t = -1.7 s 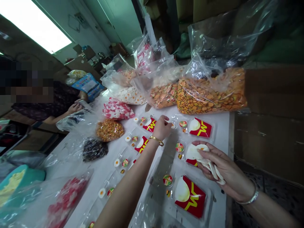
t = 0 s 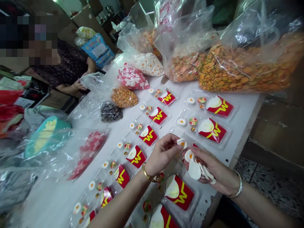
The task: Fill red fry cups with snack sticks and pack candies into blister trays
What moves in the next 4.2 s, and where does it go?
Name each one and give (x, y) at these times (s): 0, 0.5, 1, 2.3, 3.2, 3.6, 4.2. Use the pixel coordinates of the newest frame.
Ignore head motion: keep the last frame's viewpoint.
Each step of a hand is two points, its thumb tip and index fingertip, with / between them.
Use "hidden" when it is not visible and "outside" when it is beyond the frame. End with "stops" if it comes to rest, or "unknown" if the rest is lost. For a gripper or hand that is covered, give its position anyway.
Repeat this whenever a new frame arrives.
handful of fried-egg candies: (198, 167) (193, 172) (192, 166) outside outside outside outside
fried-egg candy: (182, 143) (166, 143) (170, 141) (172, 146) stops
fried-egg candy: hidden hidden hidden outside (138, 209) stops
left hand: (185, 146)/(182, 144) (164, 143)/(163, 139) (168, 146)/(167, 148) outside (134, 214)/(130, 212) outside outside
right hand: (191, 148)/(186, 155) (187, 163)/(187, 155) (188, 157)/(190, 149) outside outside outside outside

